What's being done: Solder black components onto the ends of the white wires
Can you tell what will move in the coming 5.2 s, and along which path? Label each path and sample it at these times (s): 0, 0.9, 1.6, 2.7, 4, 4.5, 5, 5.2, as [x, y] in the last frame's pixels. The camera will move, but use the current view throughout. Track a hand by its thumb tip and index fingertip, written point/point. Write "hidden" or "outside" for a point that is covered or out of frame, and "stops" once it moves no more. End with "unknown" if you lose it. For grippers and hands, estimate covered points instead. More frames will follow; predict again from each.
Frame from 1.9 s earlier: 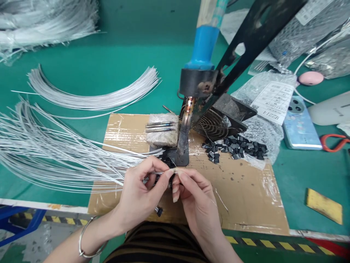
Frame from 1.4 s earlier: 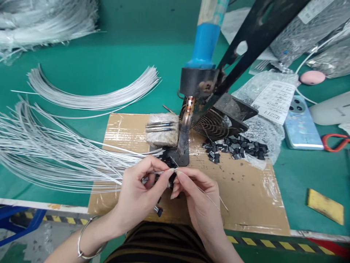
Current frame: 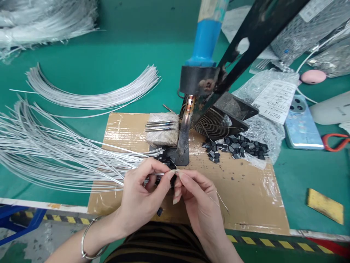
thin solder wire: [218, 194] [247, 200] [253, 203] [209, 194] [217, 202] [216, 198] stops
few white wires: [157, 174] [156, 170] [155, 172] [158, 177] [159, 165] [157, 162] stops
small black component: [216, 159] [216, 159] [218, 168] [179, 175] [181, 162] [180, 159] stops
left hand: [169, 173]/[169, 180] [167, 171]/[168, 174] [167, 171]/[168, 176] [174, 177]/[174, 183] [175, 163]/[175, 169] [172, 160]/[173, 164] stops
right hand: [180, 175]/[176, 178] [219, 163]/[218, 162] [220, 170]/[218, 166] [182, 176]/[180, 172] [191, 178]/[195, 191] [191, 174]/[196, 188] stops

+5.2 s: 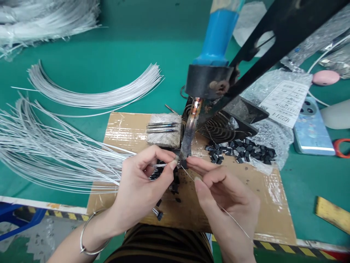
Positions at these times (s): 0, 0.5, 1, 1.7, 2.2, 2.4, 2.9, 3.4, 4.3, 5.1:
thin solder wire: [222, 208] [220, 207] [220, 208] [218, 207] [217, 207] [218, 208] [218, 209] [215, 210] [212, 214] [213, 215]
right hand: [194, 180]/[200, 195] [193, 179]/[199, 194] [193, 179]/[198, 193] [190, 180]/[196, 195] [191, 180]/[197, 195] [190, 179]/[196, 194] [190, 179]/[193, 194] [190, 179]/[192, 191] [188, 180]/[189, 193] [188, 179]/[188, 191]

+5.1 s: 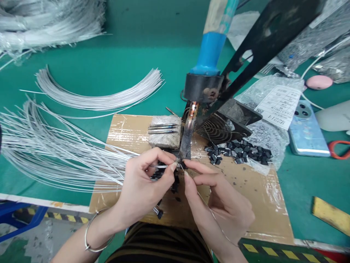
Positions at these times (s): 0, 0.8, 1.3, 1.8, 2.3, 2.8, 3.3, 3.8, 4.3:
thin solder wire: [211, 210] [211, 212] [211, 212] [236, 200] [224, 214] [228, 213] [242, 206] [262, 221] [285, 236]
few white wires: [160, 167] [160, 167] [160, 168] [157, 167] [151, 164] [135, 158] hidden hidden hidden
small black component: [182, 165] [183, 166] [182, 166] [177, 167] [172, 164] hidden hidden hidden hidden
few white wires: hidden hidden hidden hidden hidden hidden [108, 112] [115, 96] [98, 92]
handful of black components: hidden hidden hidden [223, 151] [223, 151] [223, 151] [218, 161] [221, 167] [221, 165]
left hand: [175, 165]/[176, 171] [174, 167]/[176, 173] [175, 165]/[176, 171] [172, 167]/[172, 171] [164, 162]/[164, 168] [147, 156]/[148, 160] [130, 109]/[132, 112] [118, 98]/[116, 98] [106, 94]/[99, 99]
right hand: [187, 177]/[187, 188] [187, 177]/[187, 186] [187, 175]/[186, 184] [220, 170]/[215, 176] [206, 179]/[197, 166] [201, 170]/[196, 158] [221, 170]/[213, 161] [245, 182]/[229, 174] [284, 199]/[246, 187]

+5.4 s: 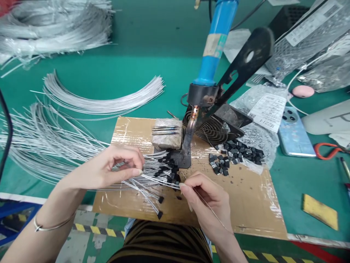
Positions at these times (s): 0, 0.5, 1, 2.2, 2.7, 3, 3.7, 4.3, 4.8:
thin solder wire: [211, 209] [203, 205] [211, 194] [209, 192] [211, 192] [217, 189] [218, 190] [207, 191] [208, 192]
few white wires: [148, 177] [163, 177] [161, 171] [161, 176] [162, 175] [163, 175] stops
left hand: [142, 172]/[138, 181] [177, 178]/[170, 187] [174, 171]/[170, 177] [174, 176]/[170, 187] [174, 175]/[171, 184] [174, 175]/[172, 184] [174, 173]/[174, 182] stops
right hand: [180, 187]/[183, 201] [182, 178]/[181, 193] [196, 174]/[182, 178] [184, 177]/[180, 182] [184, 174]/[178, 181] [184, 173]/[179, 179] [185, 173]/[180, 179] [182, 173]/[178, 175] [183, 175]/[179, 176]

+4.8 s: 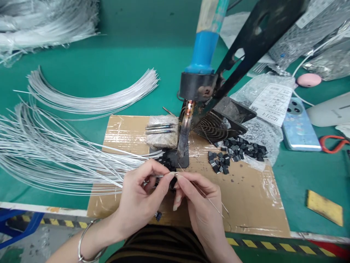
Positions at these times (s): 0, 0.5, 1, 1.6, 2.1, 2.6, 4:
thin solder wire: [207, 197] [207, 193] [207, 193] [215, 203] [259, 217] [269, 215] [223, 222]
small black component: [226, 171] [226, 171] [226, 171] [226, 171] [226, 171] [232, 175] [184, 175]
left hand: [171, 174]/[169, 183] [169, 177]/[170, 187] [169, 176]/[170, 186] [170, 175]/[170, 182] [169, 173]/[172, 177] [167, 173]/[166, 178] [174, 175]/[173, 182]
right hand: [179, 178]/[175, 179] [181, 179]/[179, 186] [182, 178]/[178, 185] [194, 180]/[188, 176] [227, 174]/[227, 173] [230, 174]/[231, 173] [202, 177]/[184, 166]

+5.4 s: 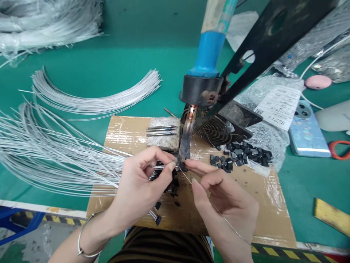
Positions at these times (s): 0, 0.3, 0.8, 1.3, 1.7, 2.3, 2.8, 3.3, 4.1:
thin solder wire: [221, 216] [221, 215] [221, 217] [219, 219] [218, 220] [217, 219] [216, 219] [216, 220] [213, 221]
right hand: [192, 183]/[197, 198] [192, 183]/[196, 199] [191, 182]/[197, 197] [191, 184]/[195, 200] [189, 184]/[193, 198] [190, 183]/[193, 198] [190, 183]/[192, 197] [190, 183]/[192, 197] [188, 183]/[188, 197]

